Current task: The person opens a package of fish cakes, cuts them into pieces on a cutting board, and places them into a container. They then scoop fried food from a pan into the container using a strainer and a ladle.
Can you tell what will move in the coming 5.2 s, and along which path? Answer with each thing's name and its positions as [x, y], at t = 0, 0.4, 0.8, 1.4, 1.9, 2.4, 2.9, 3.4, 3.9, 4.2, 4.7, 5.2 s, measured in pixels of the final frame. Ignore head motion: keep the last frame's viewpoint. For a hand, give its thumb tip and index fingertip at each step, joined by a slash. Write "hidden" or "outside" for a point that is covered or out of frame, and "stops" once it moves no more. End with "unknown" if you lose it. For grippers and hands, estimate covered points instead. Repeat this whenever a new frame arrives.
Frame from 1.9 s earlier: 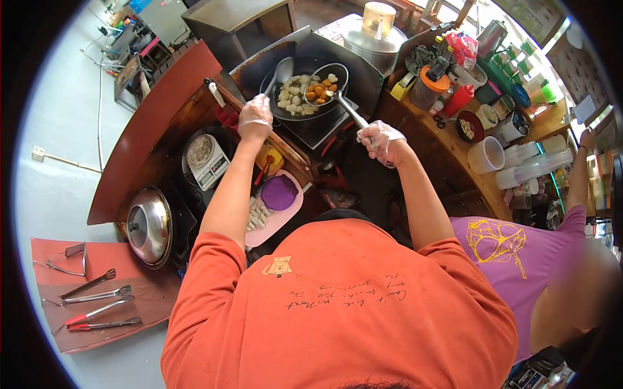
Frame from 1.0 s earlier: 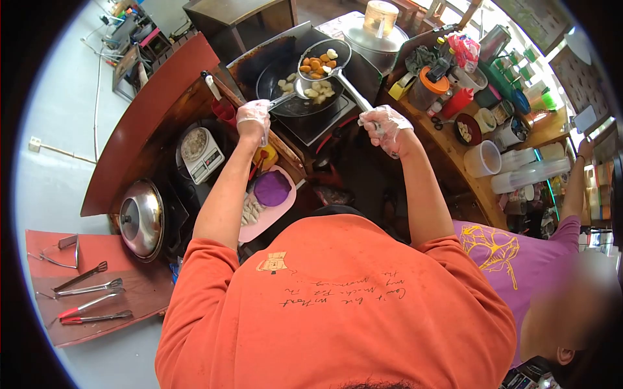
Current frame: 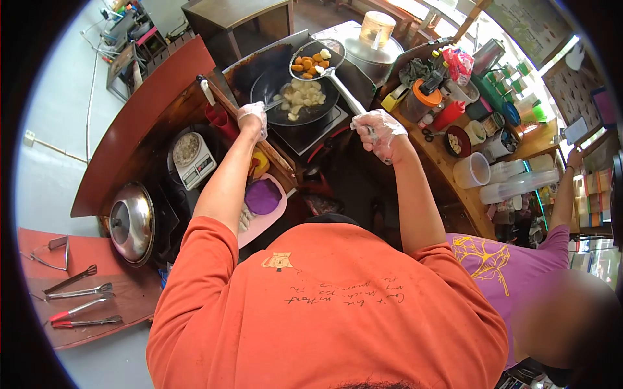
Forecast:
metal mesh strainer: [317, 60] [316, 61] [312, 62] [313, 66] [306, 73] [286, 74] [279, 81] [275, 88] [282, 96] [299, 79] [320, 63] [328, 61]
metal ladle with pink handle: [278, 101] [289, 104] [288, 99] [257, 102] [266, 117] [266, 117] [266, 117] [266, 117] [264, 119] [268, 112] [268, 84] [265, 115]
left hand: [261, 99]/[261, 107] [269, 102]/[270, 105] [271, 103]/[275, 102] [251, 114]/[250, 112] [303, 131]/[303, 129] [288, 138]/[288, 135] [263, 150]/[268, 149] [274, 150]/[281, 151] [254, 126]/[246, 124] [254, 120]/[249, 121] [248, 88]/[244, 88] [243, 109]/[237, 116]
right hand: [356, 117]/[358, 124] [357, 118]/[356, 124] [355, 116]/[356, 124] [352, 120]/[353, 127] [315, 148]/[319, 156] [338, 162]/[339, 160] [332, 146]/[335, 147] [277, 173]/[276, 188] [291, 174]/[294, 173] [311, 162]/[317, 161] [340, 136]/[344, 138] [350, 131]/[352, 133]

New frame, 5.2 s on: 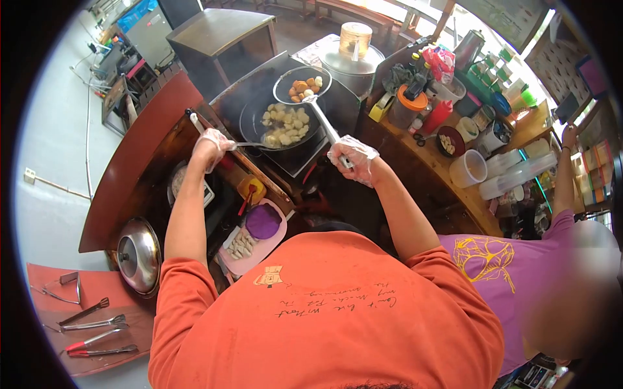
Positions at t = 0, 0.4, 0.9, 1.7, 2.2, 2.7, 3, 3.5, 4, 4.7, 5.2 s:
metal mesh strainer: [303, 86] [301, 95] [308, 109] [293, 119] [297, 113] [297, 96] [299, 93] [307, 106] [308, 108] [303, 112] [299, 110]
metal ladle with pink handle: [253, 144] [283, 135] [272, 131] [260, 120] [238, 117] [259, 145] [276, 136] [275, 125] [264, 119] [276, 116] [248, 119]
left hand: [231, 141]/[226, 149] [265, 135]/[266, 141] [262, 130]/[264, 132] [240, 138]/[246, 137] [228, 130]/[227, 128] [229, 138]/[231, 142] [255, 136]/[252, 139] [259, 128]/[260, 128] [242, 133]/[244, 132] [249, 144]/[251, 134] [228, 133]/[226, 132]
right hand: [334, 152]/[336, 154] [340, 157]/[345, 162] [349, 170]/[353, 174] [325, 166]/[330, 166] [328, 169]/[331, 171] [332, 158]/[337, 161] [337, 156]/[341, 157] [344, 171]/[347, 171] [338, 171]/[341, 171] [316, 169]/[321, 174] [318, 171]/[321, 175]

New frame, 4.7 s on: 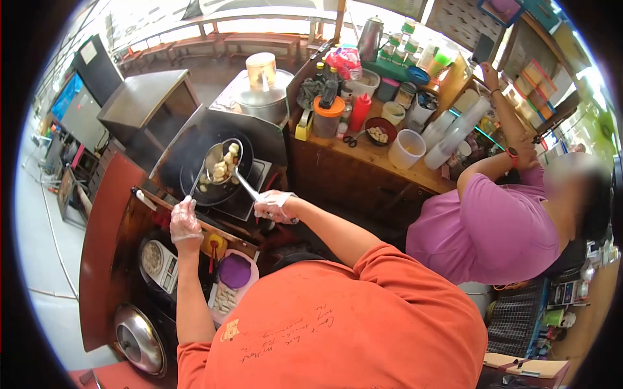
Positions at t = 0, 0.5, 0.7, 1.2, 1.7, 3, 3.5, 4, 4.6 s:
metal mesh strainer: [227, 160] [222, 161] [219, 158] [208, 151] [212, 154] [223, 167] [219, 173] [208, 164] [206, 157]
metal ladle with pink handle: [204, 173] [183, 184] [188, 194] [211, 199] [210, 189] [195, 177] [186, 173] [178, 197] [203, 190]
left hand: [190, 207]/[189, 197] [170, 202]/[169, 201] [171, 206]/[173, 205] [183, 205]/[187, 210] [196, 196]/[199, 198] [186, 202]/[185, 198] [179, 205]/[180, 201] [177, 208]/[178, 207] [190, 196]/[192, 197]
right hand: [257, 208]/[262, 211] [258, 209]/[262, 212] [257, 205]/[260, 210] [261, 199]/[265, 201] [268, 196]/[273, 197] [266, 206]/[272, 208] [259, 210]/[263, 211] [258, 203]/[261, 204] [266, 195]/[271, 196]

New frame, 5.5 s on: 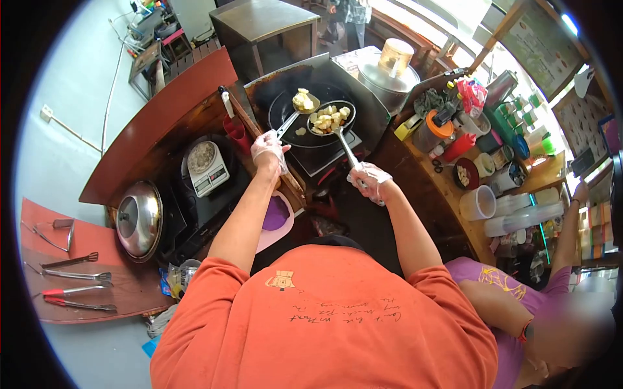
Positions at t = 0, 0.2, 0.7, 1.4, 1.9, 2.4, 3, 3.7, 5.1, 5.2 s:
metal mesh strainer: [332, 119] [325, 119] [321, 117] [329, 114] [328, 104] [331, 94] [342, 117] [328, 118] [335, 117] [333, 117]
metal ladle with pink handle: [295, 114] [299, 114] [295, 101] [307, 105] [278, 127] [304, 130] [302, 114] [305, 103] [292, 111] [297, 112]
left hand: [270, 130]/[275, 128] [275, 135]/[278, 134] [271, 131]/[272, 126] [280, 132]/[279, 128] [265, 136]/[264, 134] [280, 129]/[281, 133] [281, 124]/[283, 125] [282, 125]/[281, 123] [258, 128]/[265, 127] [262, 129]/[268, 128]
right hand: [352, 175]/[355, 176] [345, 175]/[349, 173] [344, 182]/[345, 183] [349, 180]/[355, 185] [353, 169]/[355, 173] [361, 159]/[364, 165] [374, 193]/[373, 184] [349, 172]/[354, 176] [358, 183]/[362, 187] [353, 178]/[355, 184]

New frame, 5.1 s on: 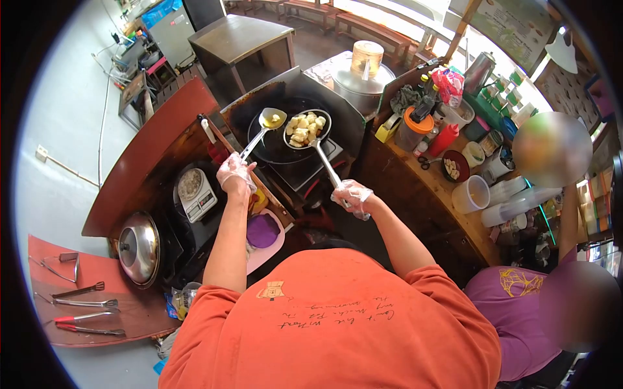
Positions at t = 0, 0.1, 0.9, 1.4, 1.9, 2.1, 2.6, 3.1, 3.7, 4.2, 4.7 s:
metal mesh strainer: [308, 130] [305, 131] [299, 136] [298, 134] stops
metal ladle with pink handle: [263, 131] [268, 131] [262, 143] [271, 151] stops
left hand: [233, 153]/[239, 150] [236, 153]/[242, 151] [248, 159]/[248, 159] [251, 156]/[249, 160] [244, 178]/[236, 182] [246, 199]/[241, 198] [308, 195]/[306, 193] [328, 211]/[327, 207] [346, 211]/[342, 209] [332, 209]/[328, 208] [323, 212]/[321, 209]
right hand: [334, 193]/[340, 197] [330, 189]/[332, 194] [328, 196]/[329, 198] [330, 192]/[333, 195] [327, 185]/[329, 189] [323, 187]/[325, 190] [320, 182]/[321, 189] [448, 209]/[444, 211] [483, 209]/[471, 208] [476, 193]/[470, 193] [483, 199]/[472, 195]

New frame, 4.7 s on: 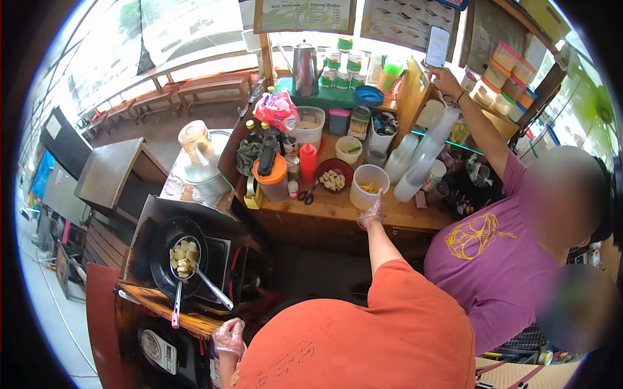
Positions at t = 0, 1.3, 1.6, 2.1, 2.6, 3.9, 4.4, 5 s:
left hand: [240, 323]/[238, 320] [232, 350]/[230, 346] [234, 374]/[232, 370] outside outside [224, 362]/[211, 364] [223, 363]/[212, 364] [219, 368]/[213, 364]
right hand: [382, 188]/[370, 190] [379, 184]/[373, 183] [363, 207]/[358, 212] [286, 262]/[291, 267] outside [254, 310]/[269, 309] [205, 293]/[210, 300] [211, 315]/[220, 315]

